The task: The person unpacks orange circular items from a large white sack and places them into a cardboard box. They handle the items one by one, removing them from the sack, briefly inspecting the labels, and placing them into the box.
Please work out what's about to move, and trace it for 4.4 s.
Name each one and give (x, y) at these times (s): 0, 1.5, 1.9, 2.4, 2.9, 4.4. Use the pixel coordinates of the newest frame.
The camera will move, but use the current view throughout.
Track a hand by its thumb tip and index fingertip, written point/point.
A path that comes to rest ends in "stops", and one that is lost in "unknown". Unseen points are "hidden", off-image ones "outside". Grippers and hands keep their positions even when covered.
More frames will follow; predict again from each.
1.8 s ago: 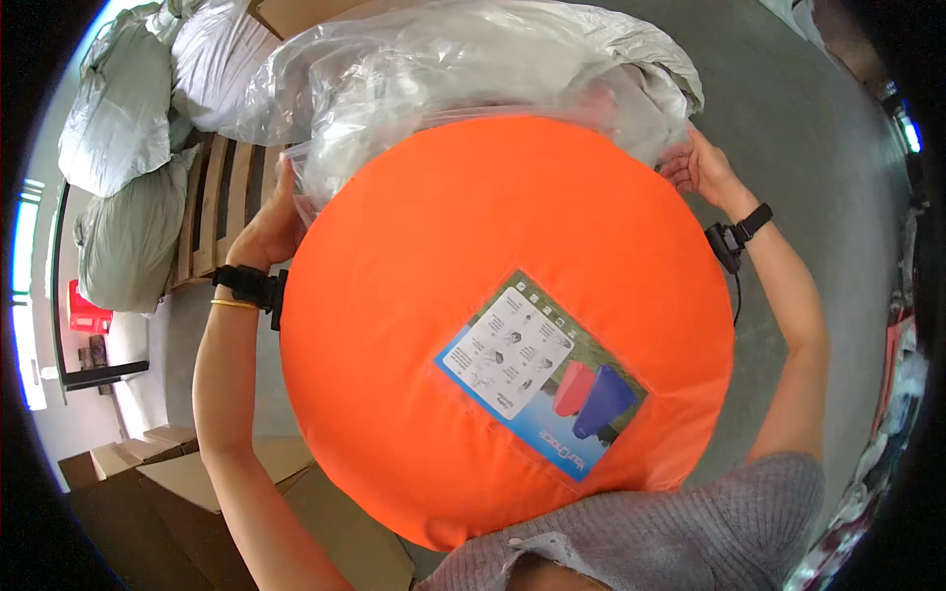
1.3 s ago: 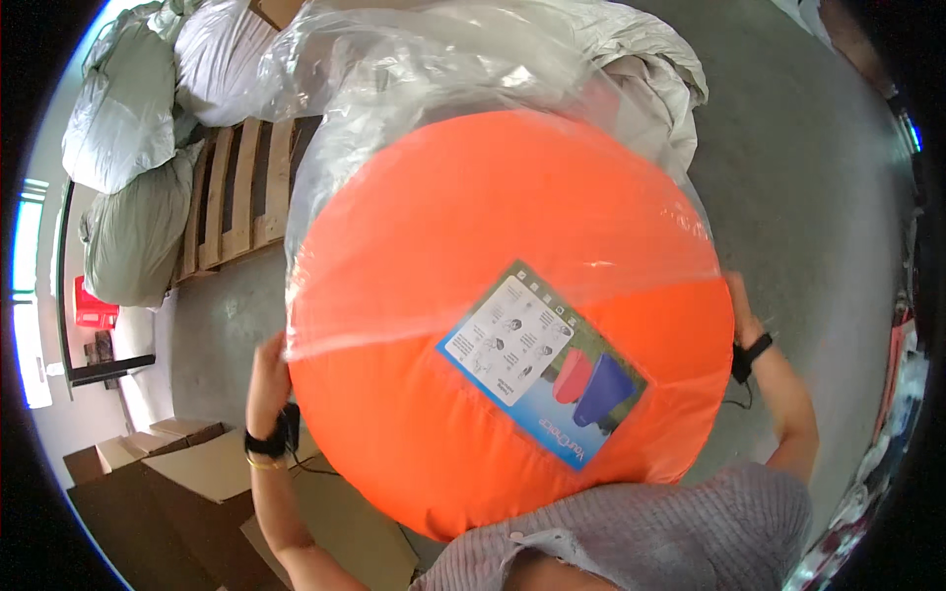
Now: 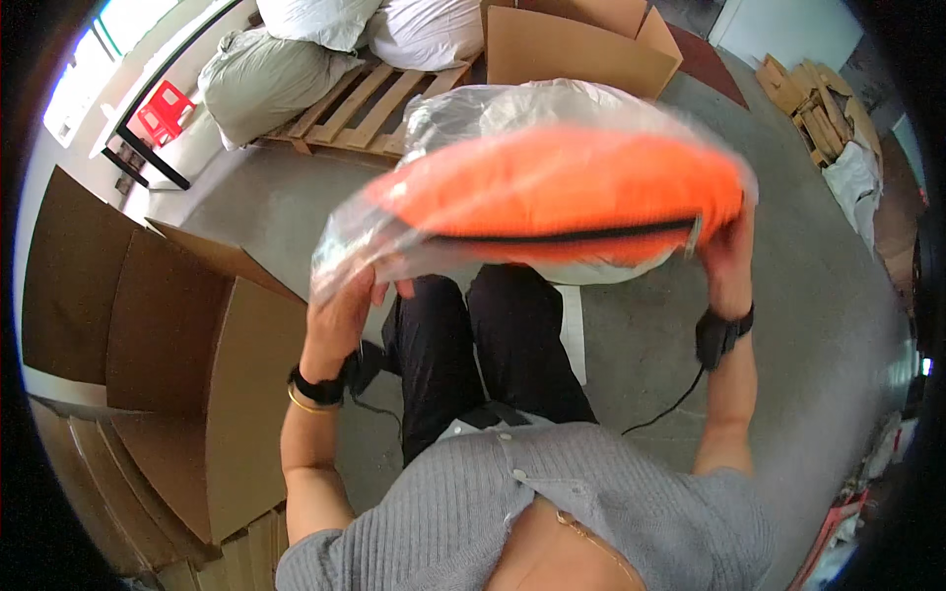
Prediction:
orange round tent pouch: (554, 195) (473, 176) (381, 121) (402, 86) outside (529, 17)
clear plastic bag: (525, 192) (496, 250) (378, 152) (397, 115) (497, 26) (530, 37)
left hand: (360, 271)/(401, 272) (339, 256)/(360, 246) (304, 207)/(326, 199) (320, 168)/(333, 153) outside (486, 40)/(488, 41)
right hand: (743, 185)/(716, 165) (645, 150)/(634, 133) (463, 94)/(456, 85) (485, 72)/(476, 74) (595, 24)/(590, 25) (567, 92)/(565, 89)

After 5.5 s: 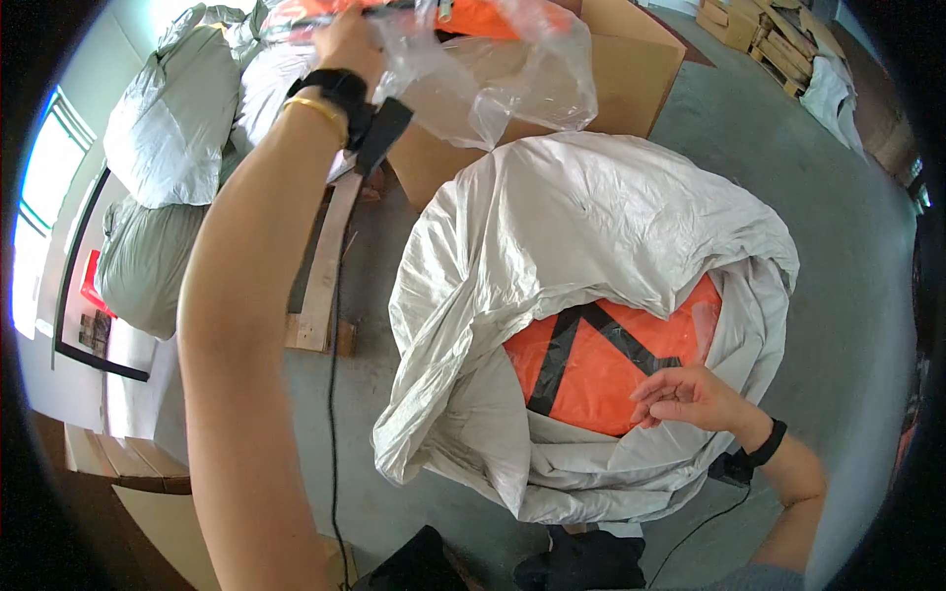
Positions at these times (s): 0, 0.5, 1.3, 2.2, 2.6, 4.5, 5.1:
orange round tent pouch: (443, 18) (477, 46) (411, 81) (411, 81) (411, 81) (411, 81) hidden
clear plastic bag: (466, 62) (488, 83) (441, 131) stops
orange round tent pouch in clear plastic: (609, 359) (609, 359) (627, 352) (672, 336) (689, 282) (635, 572) outside
left hand: (386, 26)/(388, 27) (422, 95)/(433, 94) (366, 543)/(338, 480) outside outside outside unknown
right hand: (662, 410)/(646, 399) (672, 427)/(657, 416) (683, 417)/(691, 405) (677, 376)/(667, 356) (715, 299)/(697, 282) (750, 544)/(744, 532) (808, 545)/(806, 504)

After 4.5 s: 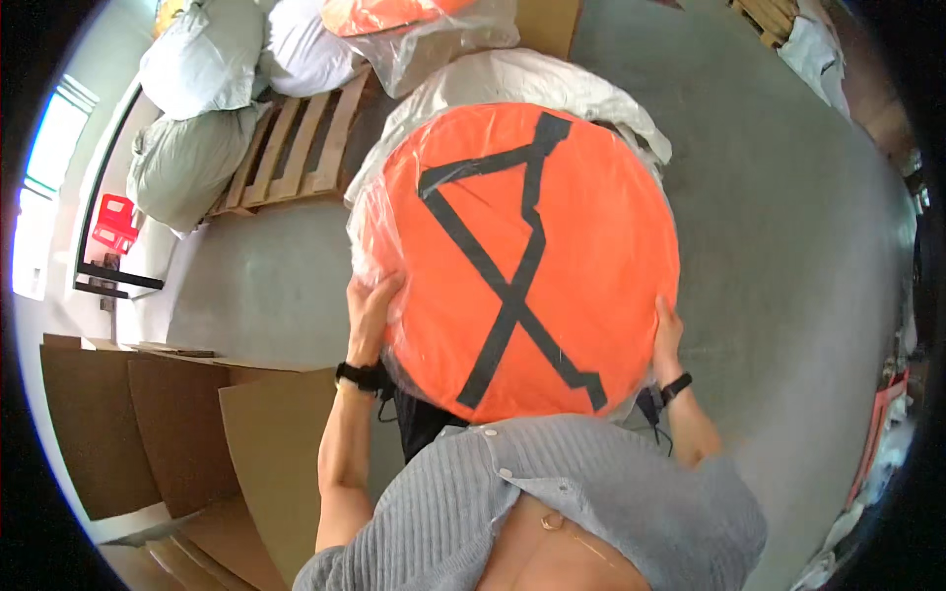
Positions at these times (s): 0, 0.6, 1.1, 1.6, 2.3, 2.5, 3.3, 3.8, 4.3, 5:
orange round tent pouch in clear plastic: (517, 263) (369, 120) (315, 185) (304, 224) (354, 222) (361, 261) (497, 303) (498, 292) (459, 157) (465, 177)
left hand: (399, 277)/(395, 260) (161, 342)/(131, 315) (92, 372)/(73, 332) unknown
right hand: (663, 295)/(658, 293) (669, 189)/(648, 162) (727, 74)/(666, 36) unknown

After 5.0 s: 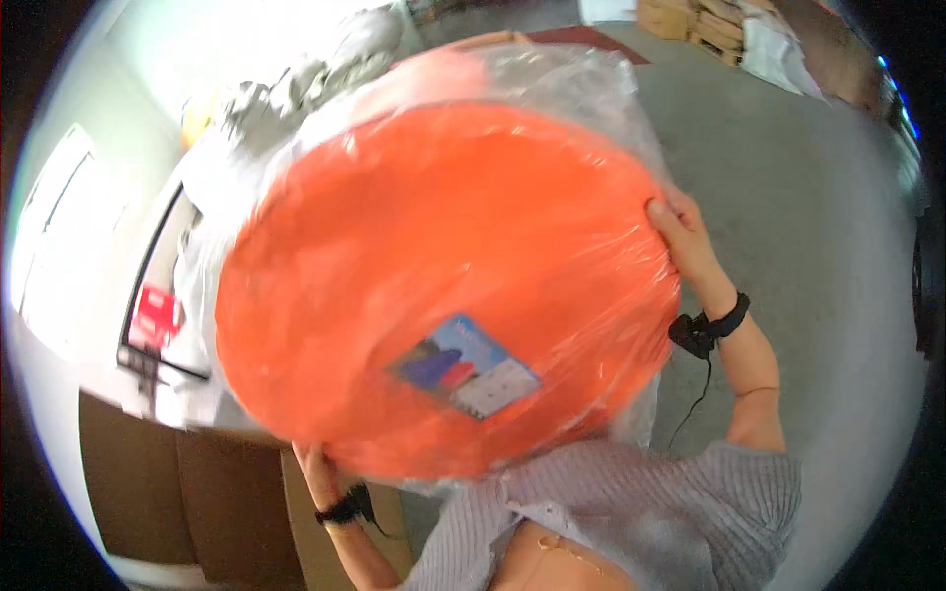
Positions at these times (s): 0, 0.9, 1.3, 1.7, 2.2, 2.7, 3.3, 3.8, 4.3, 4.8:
orange round tent pouch in clear plastic: (446, 293) (467, 341) (496, 313) (495, 326) (502, 366) (497, 311) (444, 299) (450, 314) (473, 315) (478, 238)
left hand: (317, 431)/(306, 413) (359, 387)/(320, 340) (347, 223)/(361, 207) (346, 246)/(354, 234) (382, 402)/(388, 406) (395, 394)/(411, 384) (327, 403)/(330, 381) (344, 447)/(301, 409) (332, 333)/(335, 320) (326, 261)/(334, 250)
right hand: (647, 205)/(630, 178) (630, 297)/(616, 298) (646, 304)/(612, 308) (647, 320)/(615, 326) (618, 327)/(609, 318) (628, 337)/(632, 286) (660, 296)/(650, 278) (660, 302)/(656, 279) (669, 293)/(645, 286) (615, 196)/(597, 207)

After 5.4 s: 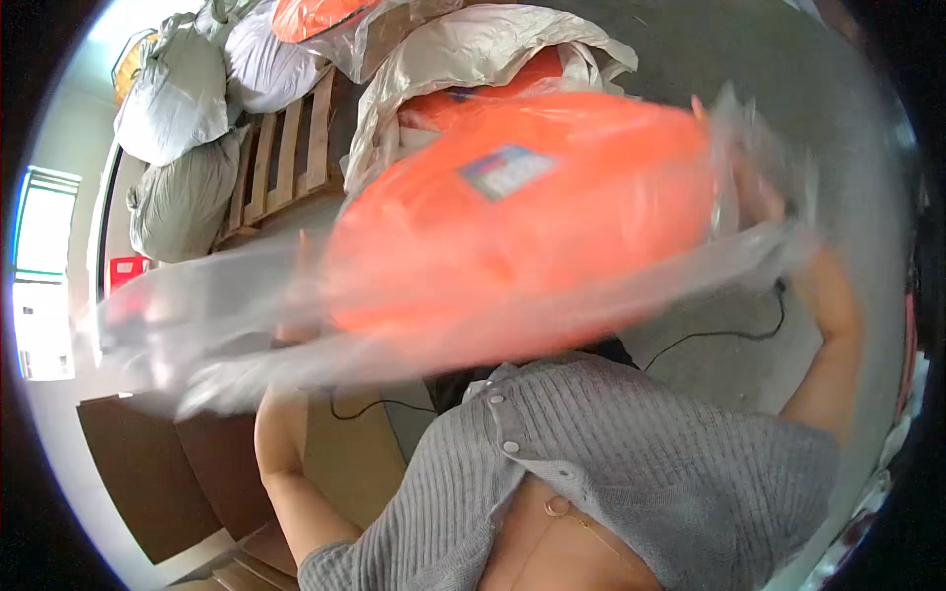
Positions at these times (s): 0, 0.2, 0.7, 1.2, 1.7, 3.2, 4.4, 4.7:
orange round tent pouch in clear plastic: (517, 229) (525, 243) (467, 94) (454, 72) (512, 215) (501, 226) stops
left hand: (352, 256)/(388, 259) (385, 265)/(398, 267) (272, 263)/(279, 232) (254, 257)/(265, 220) (401, 250)/(363, 220) (441, 250)/(418, 228) (451, 223)/(428, 192) (430, 205)/(410, 183)
right hand: (710, 114)/(657, 139) (666, 190)/(646, 201) (723, 177)/(705, 156) (742, 144)/(715, 117) (648, 176)/(634, 187) (634, 218)/(626, 217) (638, 219)/(627, 220) (633, 248)/(616, 250)

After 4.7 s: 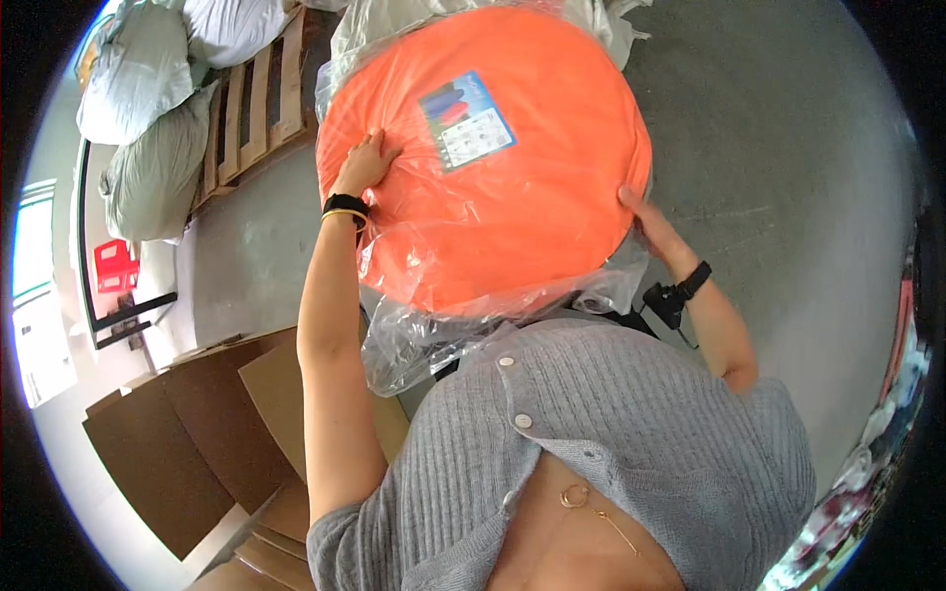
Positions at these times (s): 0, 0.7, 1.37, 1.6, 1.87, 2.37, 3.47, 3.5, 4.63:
orange round tent pouch in clear plastic: (485, 163) (481, 164) outside (491, 109) (492, 152) (444, 118) (440, 146) (446, 158) (407, 219)
left hand: (403, 148)/(381, 127) (296, 220)/(313, 204) (211, 91)/(228, 79) (287, 224)/(298, 218) (331, 200)/(333, 209) (297, 197)/(307, 188) (284, 227)/(299, 224) (297, 231)/(309, 233) (300, 275)/(307, 282)
right hand: (625, 189)/(607, 188) (671, 161)/(637, 146) outside (716, 55)/(665, 52) (645, 124)/(625, 125) (630, 99)/(624, 85) (602, 106)/(590, 102) (587, 119)/(576, 114) (548, 188)/(556, 174)

